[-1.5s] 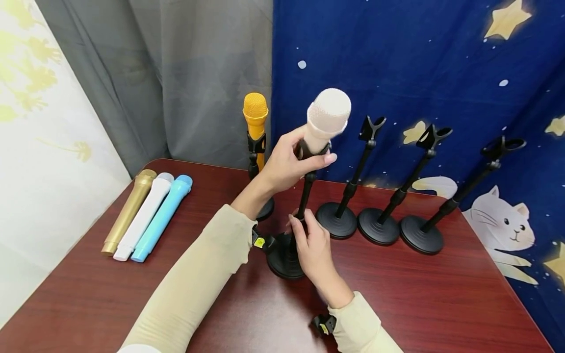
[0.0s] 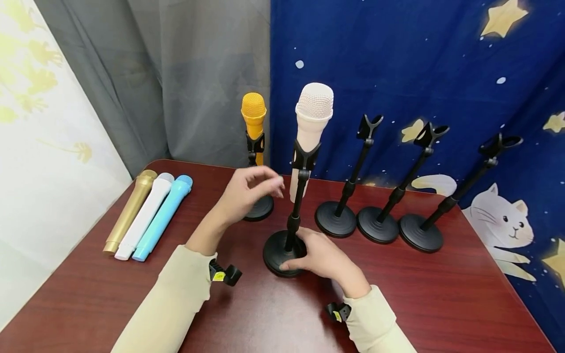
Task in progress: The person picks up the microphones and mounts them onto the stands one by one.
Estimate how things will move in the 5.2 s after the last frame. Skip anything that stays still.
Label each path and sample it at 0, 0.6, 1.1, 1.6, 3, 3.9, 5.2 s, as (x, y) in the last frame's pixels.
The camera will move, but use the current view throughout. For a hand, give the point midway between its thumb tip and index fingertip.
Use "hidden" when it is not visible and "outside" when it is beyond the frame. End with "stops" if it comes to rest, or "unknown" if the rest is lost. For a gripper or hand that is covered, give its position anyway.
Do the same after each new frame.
left hand: (277, 183) (297, 221) stops

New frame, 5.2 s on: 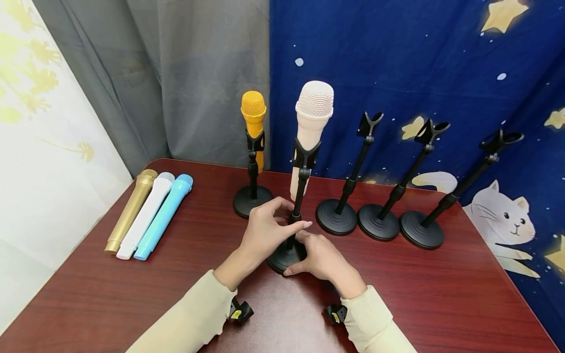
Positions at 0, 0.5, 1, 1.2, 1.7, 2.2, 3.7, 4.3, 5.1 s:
pale pink microphone: (309, 133) (309, 133) (310, 134) (310, 134) (308, 141) (302, 170) (301, 179) stops
black microphone stand: (297, 209) (296, 209) (296, 210) (296, 210) (295, 212) (294, 223) stops
left hand: (297, 218) (300, 213) (301, 183) (303, 176) (307, 180) (301, 198) (297, 215) (296, 218) (298, 221)

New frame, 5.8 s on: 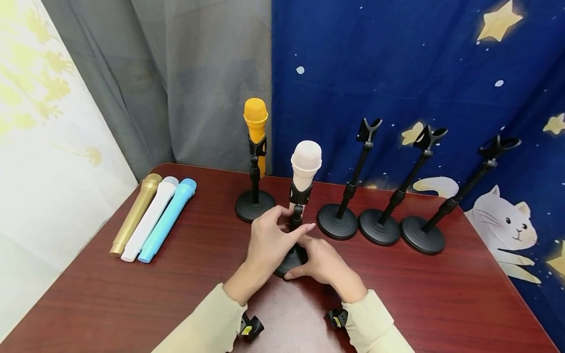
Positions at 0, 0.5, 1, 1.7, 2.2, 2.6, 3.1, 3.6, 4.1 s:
pale pink microphone: (301, 183) (301, 183) (301, 183) (301, 183) (301, 182) (302, 180) (305, 159) (305, 147) (305, 144)
black microphone stand: (295, 225) (295, 224) (295, 224) (294, 223) (295, 226) (295, 224) (297, 201) (297, 188) (297, 184)
left hand: (299, 221) (298, 221) (299, 223) (297, 224) (278, 266) (279, 259) (285, 241) (284, 226) (286, 219)
right hand: (280, 258) (281, 258) (281, 258) (282, 256) (286, 257) (285, 257) (286, 237) (287, 220) (287, 215)

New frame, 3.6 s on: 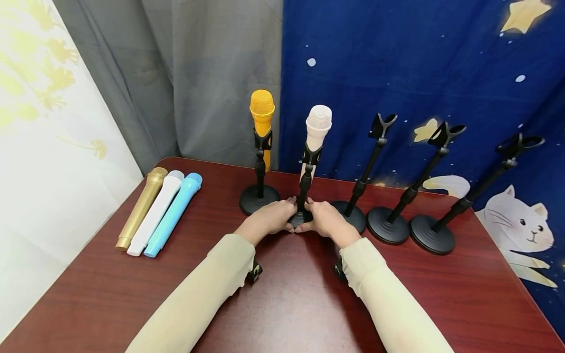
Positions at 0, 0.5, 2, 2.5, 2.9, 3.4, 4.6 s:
light blue microphone: (173, 215) (173, 215) (173, 215) (181, 200) (172, 216) (184, 210) (235, 190)
black microphone stand: (361, 182) (361, 182) (361, 182) (360, 185) (360, 183) (361, 185) (362, 204)
left hand: (290, 223) (293, 217) (176, 202) (173, 207) (176, 208) (183, 202) (232, 170)
right hand: (294, 217) (295, 212) (370, 168) (354, 164) (348, 175) (350, 178) (345, 200)

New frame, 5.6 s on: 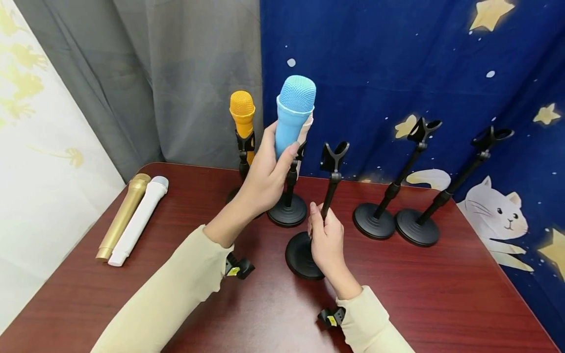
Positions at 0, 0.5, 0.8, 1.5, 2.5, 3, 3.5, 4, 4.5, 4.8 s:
light blue microphone: (284, 145) (303, 137) (309, 137) (311, 136) (313, 139) stops
black microphone stand: (324, 213) (309, 212) (305, 210) (305, 211) stops
left hand: (285, 131) (310, 129) (318, 136) (322, 145) (326, 151) (325, 151) (320, 146) (294, 198) (305, 225) (306, 227)
right hand: (306, 214) (291, 218) (286, 217) (286, 217) (287, 217) (287, 217) (281, 219) (284, 259) stops

